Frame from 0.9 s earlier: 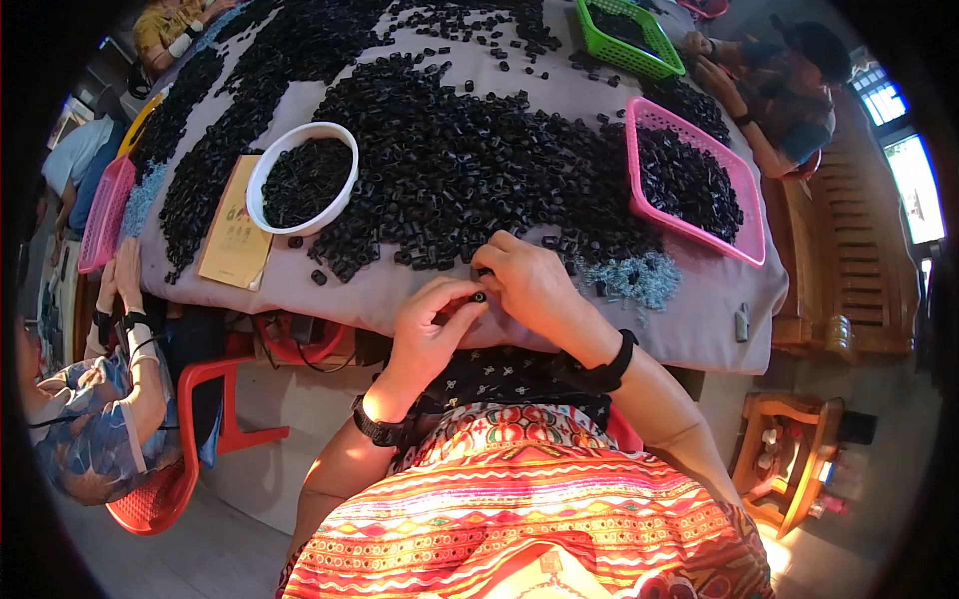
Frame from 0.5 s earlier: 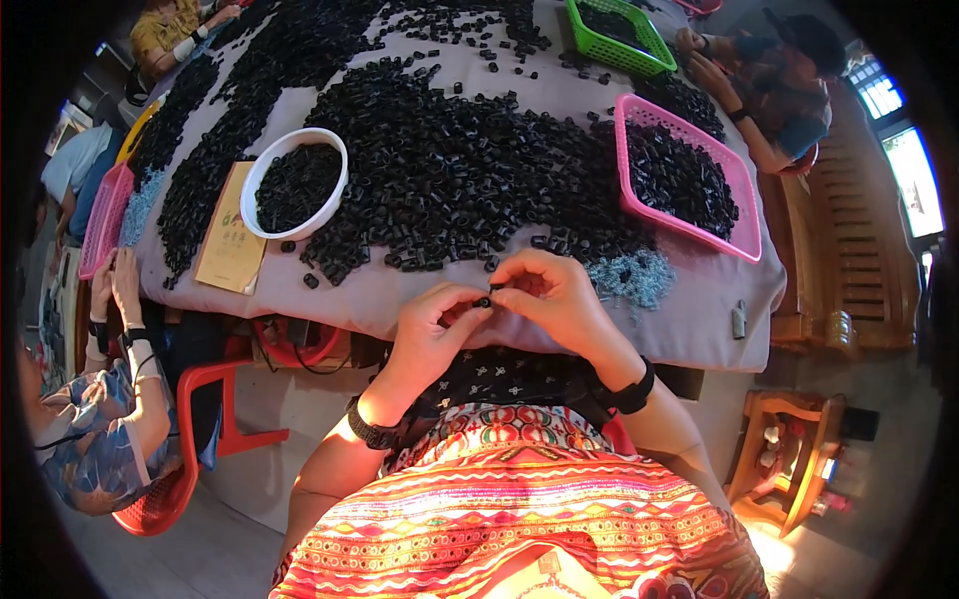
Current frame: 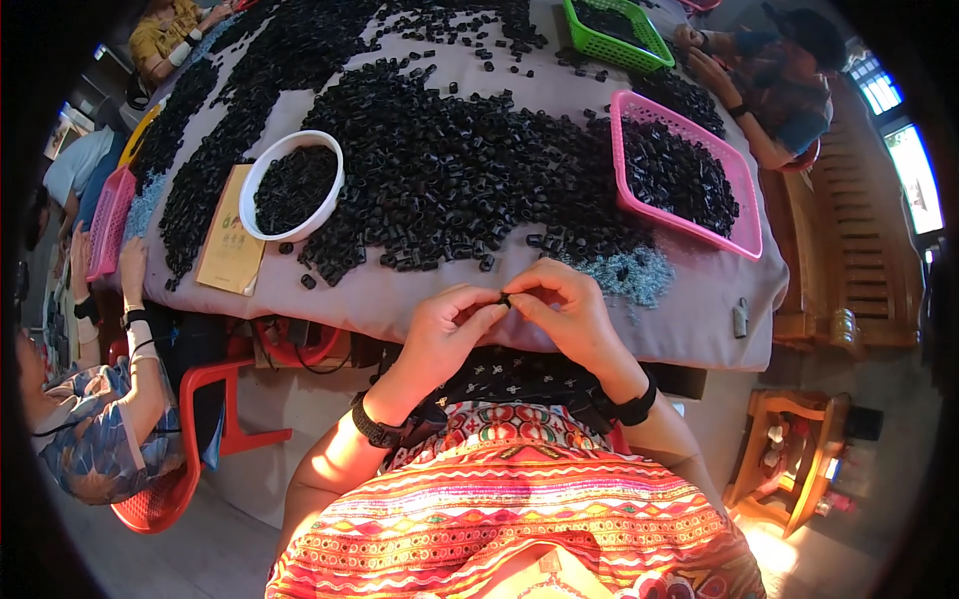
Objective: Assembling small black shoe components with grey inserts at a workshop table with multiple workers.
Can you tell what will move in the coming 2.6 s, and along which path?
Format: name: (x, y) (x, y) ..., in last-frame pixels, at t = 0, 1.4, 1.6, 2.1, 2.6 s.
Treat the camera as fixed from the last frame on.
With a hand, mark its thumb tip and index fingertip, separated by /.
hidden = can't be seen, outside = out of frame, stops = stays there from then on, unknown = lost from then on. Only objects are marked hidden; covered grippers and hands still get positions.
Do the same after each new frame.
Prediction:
left hand: (498, 311)/(501, 300) (505, 288)/(519, 292) (505, 292)/(517, 301) stops
right hand: (516, 298)/(509, 290) (497, 308)/(497, 268) (503, 303)/(507, 265) (509, 312)/(514, 279) (500, 314)/(510, 281)

